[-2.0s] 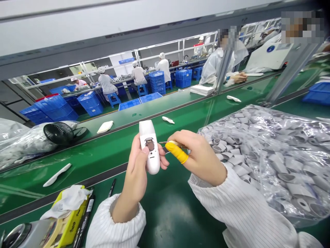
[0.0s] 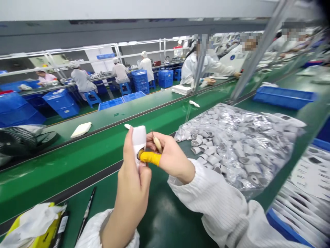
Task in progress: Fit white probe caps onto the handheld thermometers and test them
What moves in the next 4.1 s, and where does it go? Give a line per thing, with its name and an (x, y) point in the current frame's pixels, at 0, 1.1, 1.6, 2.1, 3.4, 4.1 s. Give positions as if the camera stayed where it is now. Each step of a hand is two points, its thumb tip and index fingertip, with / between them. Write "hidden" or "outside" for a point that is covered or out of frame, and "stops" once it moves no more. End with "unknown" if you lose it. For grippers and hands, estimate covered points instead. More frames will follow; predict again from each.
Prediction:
white handheld thermometer: (139, 143) hidden (105, 140) (36, 174) stops
white handheld thermometer: (127, 126) (127, 126) (127, 126) (106, 130) (127, 152) (147, 153)
small wooden-handled pry tool: (157, 143) (190, 145) (189, 146) (194, 150) (175, 132) (176, 128)
white probe cap: hidden hidden hidden (189, 142) (159, 121) (155, 126)
left hand: (145, 163)/(131, 130) (144, 152)/(137, 127) (114, 144)/(108, 141) (111, 137)/(106, 136) (132, 147)/(120, 121) (160, 158)/(138, 126)
right hand: (131, 163)/(142, 146) (194, 144)/(191, 144) (193, 147)/(184, 140) (195, 149)/(185, 139) (160, 118)/(153, 111) (152, 125)/(151, 119)

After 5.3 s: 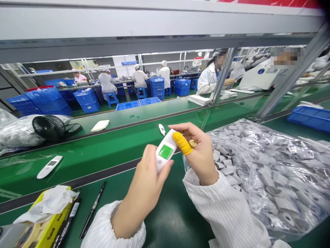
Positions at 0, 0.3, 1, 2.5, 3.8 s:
white handheld thermometer: (166, 152) (165, 152) (147, 148) (155, 145) (168, 151)
small wooden-handled pry tool: (193, 143) (191, 143) (165, 146) (171, 151) (182, 162)
white probe cap: (172, 136) (171, 136) (147, 127) (157, 131) (172, 136)
left hand: (170, 157)/(163, 162) (170, 158)/(163, 164) (149, 142)/(149, 130) (157, 158)/(147, 126) (168, 163)/(161, 130)
right hand: (171, 133)/(168, 129) (171, 132)/(168, 129) (172, 149)/(164, 153) (149, 153)/(161, 145) (163, 168)/(181, 160)

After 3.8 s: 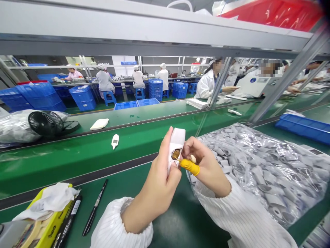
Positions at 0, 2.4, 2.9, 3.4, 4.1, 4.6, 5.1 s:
white handheld thermometer: (176, 149) (92, 155) stops
white handheld thermometer: (115, 141) (80, 146) (126, 124) (152, 143) (167, 153) (172, 160) (176, 159)
small wooden-handled pry tool: (192, 158) hidden (206, 154) (200, 147) (201, 142) (214, 140) (208, 147)
white probe cap: (178, 136) (99, 148) stops
white probe cap: hidden hidden (203, 153) (192, 134) (189, 130) (187, 137) (183, 141)
left hand: (176, 160)/(170, 129) (93, 141)/(88, 139) (121, 120)/(120, 120) (154, 132)/(157, 130) (172, 153)/(171, 137) (184, 166)/(170, 135) (183, 164)/(165, 133)

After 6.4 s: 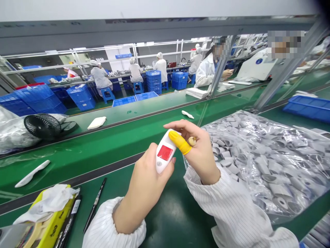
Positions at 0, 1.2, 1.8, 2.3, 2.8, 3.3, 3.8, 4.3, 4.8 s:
white handheld thermometer: (165, 152) (144, 144) (145, 154) (146, 151) (143, 146) (149, 144) (139, 146) (135, 133) (113, 142)
small wooden-handled pry tool: (192, 141) (167, 145) (169, 158) (191, 163) (174, 152) (171, 144) (208, 150) (204, 149) (210, 153)
white probe cap: (171, 136) (146, 123) (156, 133) (154, 131) (149, 129) (153, 130) (143, 125) (138, 129) (116, 137)
left hand: (171, 158)/(161, 162) (146, 139)/(155, 140) (149, 145)/(160, 133) (156, 154)/(157, 128) (154, 155)/(148, 125) (157, 155)/(150, 124) (149, 148)/(144, 122) (136, 140)/(133, 132) (134, 132)/(129, 130)
right hand: (167, 133)/(164, 129) (168, 146)/(169, 154) (160, 148)/(150, 149) (167, 149)/(160, 149) (148, 153)/(157, 142) (148, 155)/(156, 141) (211, 150)/(208, 148) (207, 150)/(203, 148) (211, 151)/(206, 143)

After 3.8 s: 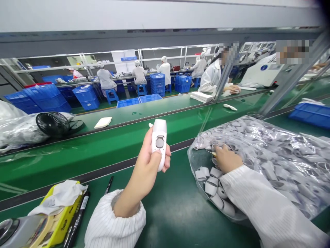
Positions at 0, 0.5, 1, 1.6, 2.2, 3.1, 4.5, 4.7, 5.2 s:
white handheld thermometer: (159, 145) (144, 134) (123, 142) stops
white handheld thermometer: (151, 125) (151, 125) (151, 125) (144, 122) (175, 149) (181, 150) (180, 151) (179, 150) (179, 147)
small wooden-handled pry tool: (214, 154) (210, 153) (216, 156) (220, 151) (228, 136) (207, 143) (205, 142) (204, 141) (199, 136)
white probe cap: (160, 126) (146, 130) (125, 137) stops
white probe cap: hidden hidden (213, 151) (214, 145) (207, 123) (186, 132) (183, 134) (182, 134) (185, 132)
left hand: (160, 148)/(155, 123) (143, 140)/(140, 133) (140, 133)/(135, 131) (141, 121)/(141, 119) (177, 151)/(170, 131) (186, 156)/(169, 127) (182, 158)/(173, 160) (182, 158)/(173, 160) (180, 152)/(170, 149)
right hand: (217, 153)/(214, 151) (213, 154)/(209, 152) (217, 155)/(212, 146) (213, 149)/(213, 142) (213, 117)/(208, 115) (181, 134)/(179, 127) (182, 131)/(178, 129) (181, 131)/(176, 129) (184, 132)/(185, 122)

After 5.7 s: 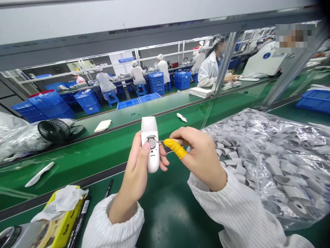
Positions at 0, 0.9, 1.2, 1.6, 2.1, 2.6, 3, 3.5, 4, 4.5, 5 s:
white handheld thermometer: (151, 145) (158, 153) (155, 147) (155, 143) (161, 142) (161, 145) (154, 144) (151, 139) (116, 151) (110, 150) (110, 150)
white handheld thermometer: (181, 117) (181, 117) (181, 117) (181, 117) (181, 117) (181, 117) (181, 117) (181, 117) (181, 117) (145, 123) (108, 146)
small wooden-handled pry tool: (173, 143) (179, 161) (188, 165) (170, 173) (178, 140) (180, 147) (208, 150) (208, 156) (209, 161) (212, 152) (216, 134)
white probe cap: (149, 124) (165, 132) (157, 126) (157, 127) (162, 128) (162, 128) (156, 126) (155, 132) (132, 139) (114, 144) (114, 144)
white probe cap: hidden hidden hidden hidden hidden hidden hidden hidden hidden (211, 150) (206, 135)
left hand: (150, 139)/(155, 135) (159, 156)/(168, 139) (157, 152)/(157, 128) (158, 152)/(153, 126) (162, 156)/(156, 126) (161, 153)/(157, 127) (158, 150)/(153, 125) (150, 143)/(147, 132) (133, 137)/(129, 135) (138, 128)/(136, 128) (114, 128)/(128, 125)
right hand: (172, 142)/(172, 146) (166, 145)/(157, 148) (167, 146)/(163, 148) (162, 152)/(158, 154) (152, 152)/(160, 142) (161, 151)/(162, 137) (213, 151)/(207, 149) (216, 156)/(206, 151) (217, 160)/(207, 159) (217, 155)/(206, 150) (203, 130)/(195, 130)

